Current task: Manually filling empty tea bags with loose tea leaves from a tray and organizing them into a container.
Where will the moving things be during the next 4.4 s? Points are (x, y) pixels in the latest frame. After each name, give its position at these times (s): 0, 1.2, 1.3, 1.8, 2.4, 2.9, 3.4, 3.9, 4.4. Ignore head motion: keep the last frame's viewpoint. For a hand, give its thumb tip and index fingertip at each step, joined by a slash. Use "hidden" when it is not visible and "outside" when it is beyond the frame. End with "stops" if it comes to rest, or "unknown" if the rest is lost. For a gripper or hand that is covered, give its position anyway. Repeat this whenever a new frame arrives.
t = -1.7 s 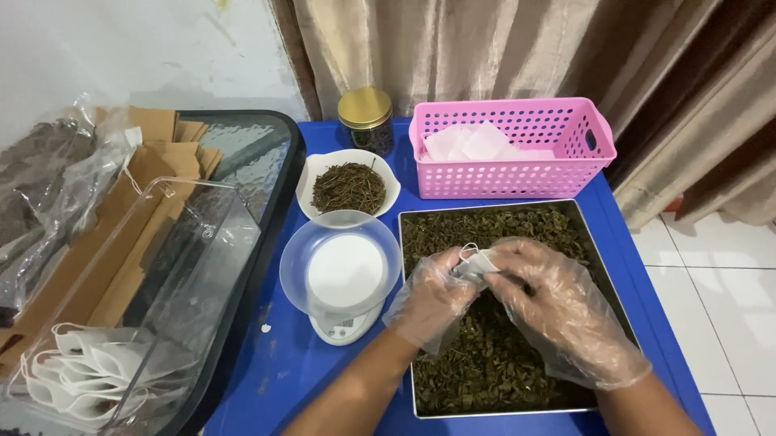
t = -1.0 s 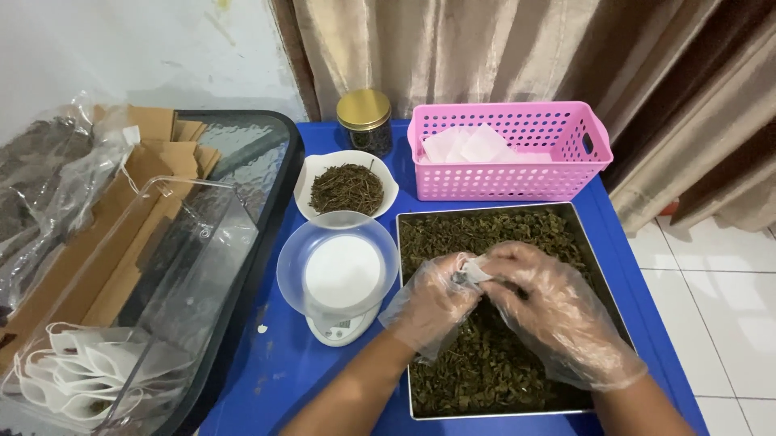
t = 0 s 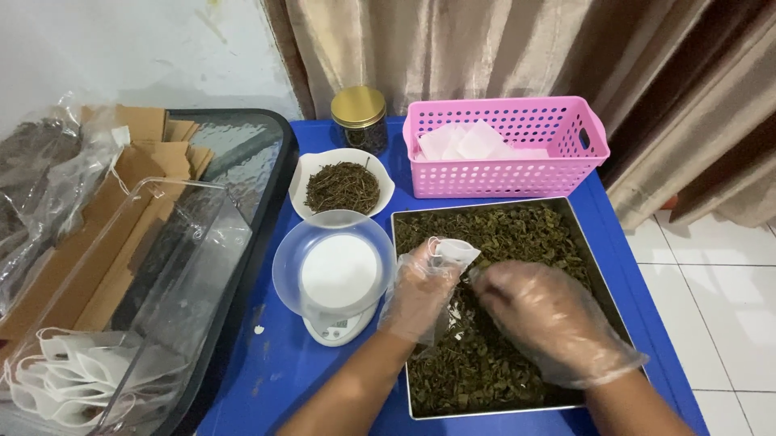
white drawstring tea bag: (452, 256) (473, 276) (473, 276) (475, 277) (476, 274) (480, 277) (475, 284) (478, 271) (480, 271)
left hand: (460, 263)/(441, 236) (475, 287)/(487, 279) (474, 288)/(484, 282) (474, 290)/(484, 282) (475, 287)/(485, 279) (474, 288)/(486, 284) (479, 298)/(493, 285) (489, 284)/(485, 283) (474, 272)/(476, 275)
right hand: (484, 296)/(473, 305) (499, 270)/(492, 262) (499, 272)/(486, 263) (495, 275)/(482, 267) (501, 270)/(487, 253) (500, 272)/(489, 262) (485, 284)/(476, 267) (498, 270)/(488, 254) (500, 273)/(486, 259)

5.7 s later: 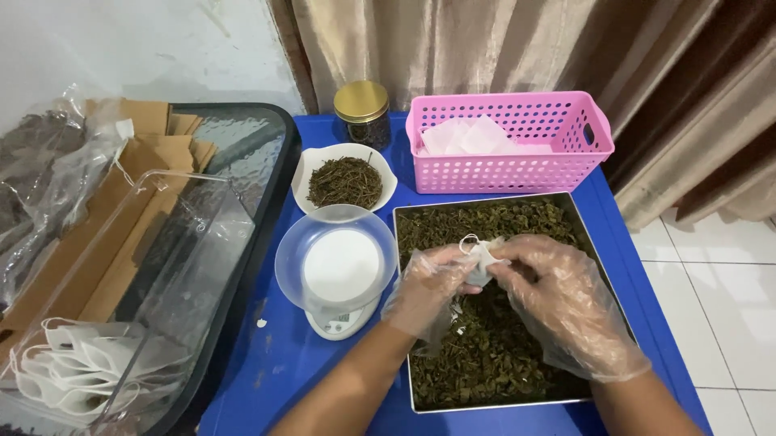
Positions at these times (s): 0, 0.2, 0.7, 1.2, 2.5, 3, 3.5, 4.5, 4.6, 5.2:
white drawstring tea bag: (478, 263) (474, 265) (470, 265) (470, 258) (487, 246) (303, 249) stops
left hand: (477, 263)/(484, 254) (473, 263)/(477, 255) (470, 266)/(475, 253) (479, 272)/(477, 256) (505, 328)/(494, 319) (504, 306)/(519, 328) (472, 318)/(473, 299) (471, 319)/(470, 286) (471, 322)/(468, 290) (475, 308)/(470, 284)
right hand: (492, 270)/(485, 253) (487, 272)/(481, 262) (477, 284)/(472, 273) (486, 272)/(479, 268) (499, 236)/(500, 227) (380, 256)/(368, 235) (446, 279)/(439, 268) (449, 273)/(444, 271) (451, 274)/(448, 275) (438, 265)/(436, 253)

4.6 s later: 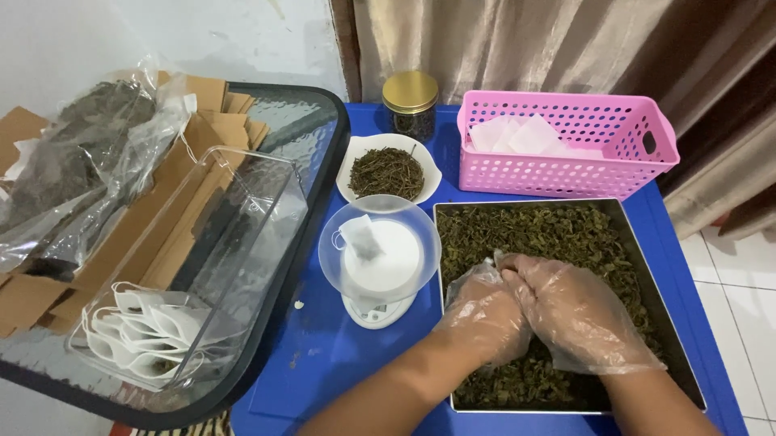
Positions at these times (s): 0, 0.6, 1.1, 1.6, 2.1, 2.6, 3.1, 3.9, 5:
white drawstring tea bag: (360, 237) (360, 237) (360, 237) (346, 233) (361, 234) (246, 185) (123, 301) (82, 327) (115, 319)
left hand: (518, 325)/(515, 293) (513, 311)/(509, 287) (507, 297)/(507, 268) (508, 290)/(512, 254) (536, 312)/(537, 270) outside/(316, 421) (176, 407)/outside (190, 368)/outside (200, 364)/(36, 329)
right hand: (509, 275)/(501, 275) (498, 265)/(495, 253) (369, 234)/(353, 218) (361, 247)/(352, 224) (364, 213)/(359, 230) (253, 155)/(244, 150) (126, 268)/(91, 262) (57, 307)/(138, 325) (113, 331)/(191, 320)

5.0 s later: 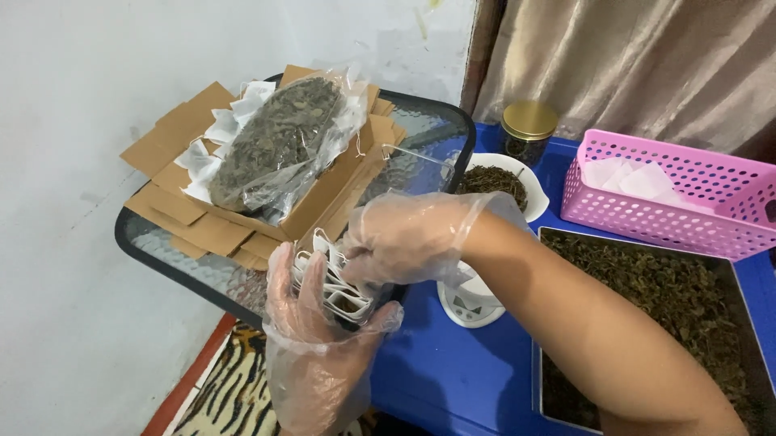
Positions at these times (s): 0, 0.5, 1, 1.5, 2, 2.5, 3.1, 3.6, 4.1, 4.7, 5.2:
white drawstring tea bag: hidden hidden hidden hidden hidden hidden hidden (682, 168) (773, 263) (680, 277) (670, 284)
left hand: (396, 309)/(317, 254) (393, 305)/(318, 248) (380, 333)/(299, 265) outside/(596, 429) outside/(633, 428) outside/(644, 412) (667, 190)/(655, 190) (669, 190)/(662, 167) (771, 252)/(750, 261) (661, 296)/(665, 278) (671, 305)/(665, 288)
right hand: (337, 269)/(387, 274) (361, 263)/(371, 285) (323, 248)/(358, 250) (690, 354)/(684, 332) (707, 427)/(698, 431) (728, 397)/(729, 397) (701, 179)/(707, 178) (699, 169)/(705, 167) outside (683, 310)/(685, 298) (684, 314)/(674, 301)

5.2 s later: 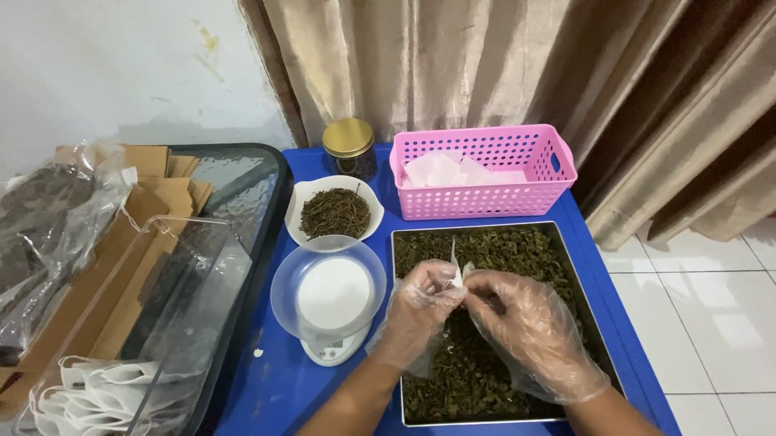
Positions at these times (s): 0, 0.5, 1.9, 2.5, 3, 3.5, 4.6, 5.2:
white drawstring tea bag: (455, 271) (455, 277) (448, 287) (446, 286) (455, 288) (455, 302) (440, 283) (440, 283)
left hand: (462, 290)/(457, 274) (463, 293)/(457, 276) (450, 288)/(450, 296) (447, 287)/(451, 297) (456, 293)/(462, 295) (468, 321)/(471, 317) (455, 288)/(452, 290) (452, 293)/(445, 269)
right hand: (465, 298)/(459, 288) (464, 297)/(455, 290) (468, 292)/(466, 292) (473, 301)/(452, 287) (465, 307)/(462, 295) (472, 315)/(463, 302) (454, 415)/(486, 428) (523, 350)/(481, 302)

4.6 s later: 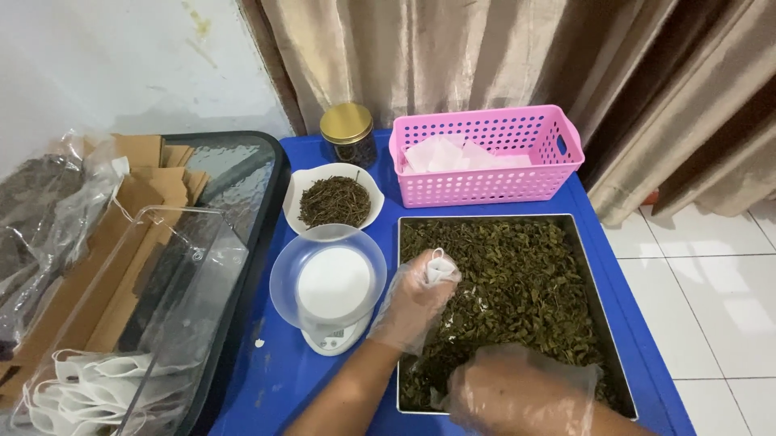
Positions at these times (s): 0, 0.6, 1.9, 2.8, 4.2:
white drawstring tea bag: (440, 270) (441, 271) (450, 285) (457, 288) (448, 291)
left hand: (456, 276)/(452, 277) (453, 281)/(446, 256) (462, 306)/(466, 279) (471, 305)/(471, 284) (463, 307)/(473, 289)
right hand: (454, 405)/(487, 417) (525, 338)/(482, 290) (487, 283)/(477, 268) (478, 287)/(468, 273) (463, 306)/(451, 294)

